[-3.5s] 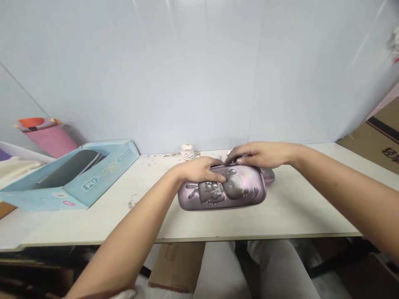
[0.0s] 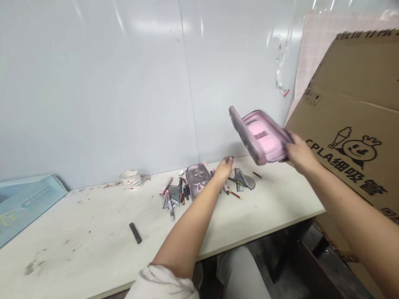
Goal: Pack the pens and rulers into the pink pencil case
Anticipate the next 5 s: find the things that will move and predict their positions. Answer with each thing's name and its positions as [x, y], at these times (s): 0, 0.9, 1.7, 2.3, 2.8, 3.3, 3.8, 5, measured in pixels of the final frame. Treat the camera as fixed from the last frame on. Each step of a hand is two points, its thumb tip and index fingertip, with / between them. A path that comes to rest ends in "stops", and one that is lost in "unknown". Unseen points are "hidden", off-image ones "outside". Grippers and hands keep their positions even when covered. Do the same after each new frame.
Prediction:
pink embossed pencil case: [261, 137] [215, 171] [296, 175] [250, 165] stops
pale pink pen: hidden hidden [221, 180] [226, 184] [235, 161] [224, 173] [223, 177] [252, 170]
bunch of dark pens and clear rulers: [242, 180] [242, 180] [245, 182] [233, 182] [238, 179] [240, 180] [242, 179] [242, 182]
left hand: [233, 157]/[237, 158] [203, 160]/[204, 156] [252, 171]/[243, 166] [227, 167]/[227, 171] [224, 155]/[231, 162] [216, 155]/[219, 156] [220, 174]/[223, 172] [245, 168]/[242, 177]
right hand: [285, 144]/[282, 130] [238, 199]/[246, 207] [298, 175]/[302, 170] [230, 188]/[233, 182] [243, 174]/[243, 177] [243, 193]/[246, 193] [225, 183]/[227, 181] [262, 167]/[261, 169]

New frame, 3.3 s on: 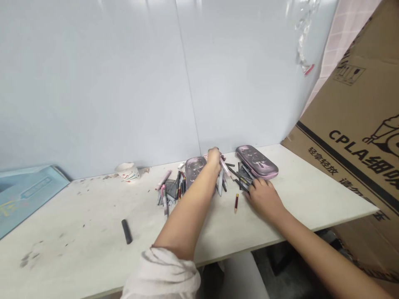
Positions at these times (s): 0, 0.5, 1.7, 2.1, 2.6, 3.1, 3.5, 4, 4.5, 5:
pale pink pen: [225, 168] [224, 172] [257, 168] [254, 165] [247, 167] [242, 166] [241, 166] [254, 167] [246, 169] [246, 169]
left hand: [217, 148]/[220, 148] [220, 168]/[224, 166] [249, 166]/[244, 176] [241, 165]/[237, 175] [236, 166]/[233, 175] [233, 166]/[230, 173] [234, 164]/[230, 174] [227, 164]/[228, 164] [238, 170]/[237, 171] [240, 167]/[239, 166]
right hand: [246, 193]/[249, 193] [225, 179]/[228, 176] [271, 167]/[268, 168] [263, 168]/[261, 164] [256, 164]/[255, 166] [250, 164]/[249, 166] [250, 160]/[252, 164] [261, 167]/[258, 164] [258, 164]/[258, 173] [256, 169]/[258, 176]

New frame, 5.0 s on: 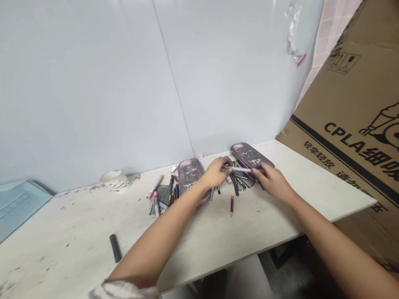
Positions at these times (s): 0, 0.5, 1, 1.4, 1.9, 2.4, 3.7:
pink embossed pencil case: [193, 178] [193, 178] [188, 188] [175, 195] [156, 182] [146, 190] [167, 189]
pale pink pen: [241, 169] [228, 178] [228, 178] [228, 178] [228, 178] [228, 178] hidden
short red pencil: [232, 206] [231, 210] [226, 212] [221, 215] stops
bunch of dark pens and clear rulers: [241, 179] [241, 179] [229, 184] [211, 202] stops
left hand: [234, 168]/[234, 168] [225, 169]/[221, 162] [196, 192]/[195, 181] [178, 202]/[180, 188] [153, 191]/[149, 177] [151, 199]/[151, 182] [160, 201]/[157, 185]
right hand: [252, 169]/[254, 176] [225, 199]/[224, 190] [212, 196]/[209, 190] [185, 195]/[192, 186] [182, 201]/[184, 182] [180, 197]/[186, 188] [201, 180]/[199, 181]

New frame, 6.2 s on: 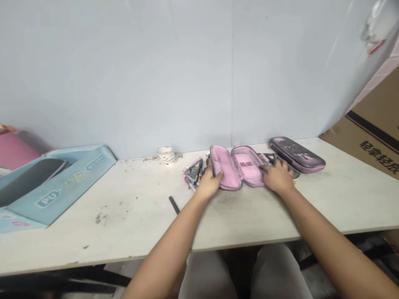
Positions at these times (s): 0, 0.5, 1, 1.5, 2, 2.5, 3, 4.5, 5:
pink embossed pencil case: [238, 167] [254, 170] stops
thick pink marker: [193, 165] [194, 162] [196, 158] [195, 175] [171, 168] [162, 174] [169, 166] hidden [185, 174]
short black stick-shaped case: [175, 205] [175, 205] [175, 205] [175, 205] [175, 205] [175, 205] [191, 171] hidden hidden
right hand: [265, 172]/[260, 166] [279, 168]/[276, 162] [219, 155]/[218, 148] [197, 162]/[196, 160] [171, 160]/[171, 158] [172, 181]/[172, 180] [192, 174]/[195, 170] [171, 181]/[175, 176] [195, 163]/[198, 159]

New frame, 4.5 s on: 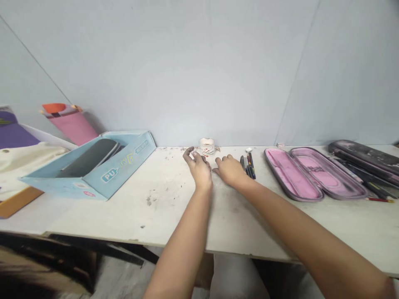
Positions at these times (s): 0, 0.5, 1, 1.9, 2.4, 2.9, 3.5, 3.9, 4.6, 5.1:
thick pink marker: hidden [237, 164] [250, 169] [243, 163] [217, 161] [221, 156] [305, 141] [318, 152] [341, 171] [341, 171]
left hand: [194, 152]/[195, 149] [241, 161]/[241, 161] [254, 172]/[252, 172] [249, 159]/[248, 161] [212, 152]/[227, 153] [217, 147]/[233, 151] [309, 128]/[326, 136] unknown
right hand: [215, 170]/[217, 165] [251, 154]/[252, 150] [261, 164]/[261, 162] [264, 160]/[249, 160] [249, 171]/[238, 177] [254, 167]/[243, 176] [330, 164]/[323, 166] [351, 169]/[352, 168] [291, 179]/[289, 177] [253, 176]/[259, 177]

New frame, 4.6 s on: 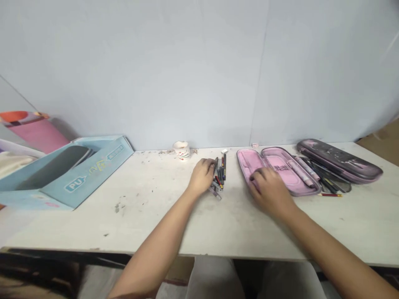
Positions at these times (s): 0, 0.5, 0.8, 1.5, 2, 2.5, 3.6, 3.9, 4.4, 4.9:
short black stick-shaped case: hidden [223, 176] [223, 172] [299, 170] [295, 177] [291, 184] stops
slim white patterned pen: [210, 181] [210, 181] [210, 181] [210, 181] [208, 183] [206, 184] [222, 176] [211, 164] [220, 168] [235, 166]
left hand: [214, 166]/[220, 164] [215, 174]/[219, 172] [229, 171]/[226, 175] [299, 179]/[289, 163] [231, 160]/[232, 155] [196, 169]/[193, 178] [225, 170]/[226, 175] [204, 160]/[201, 159] [213, 166]/[210, 166] [206, 162]/[202, 169]
right hand: [253, 183]/[253, 181] [222, 181]/[229, 180] [232, 183]/[233, 178] [309, 179]/[315, 181] [287, 180]/[287, 177] [214, 196]/[219, 195] [246, 160]/[245, 156] [229, 169]/[226, 179] [234, 167]/[234, 170] [239, 169]/[240, 168]

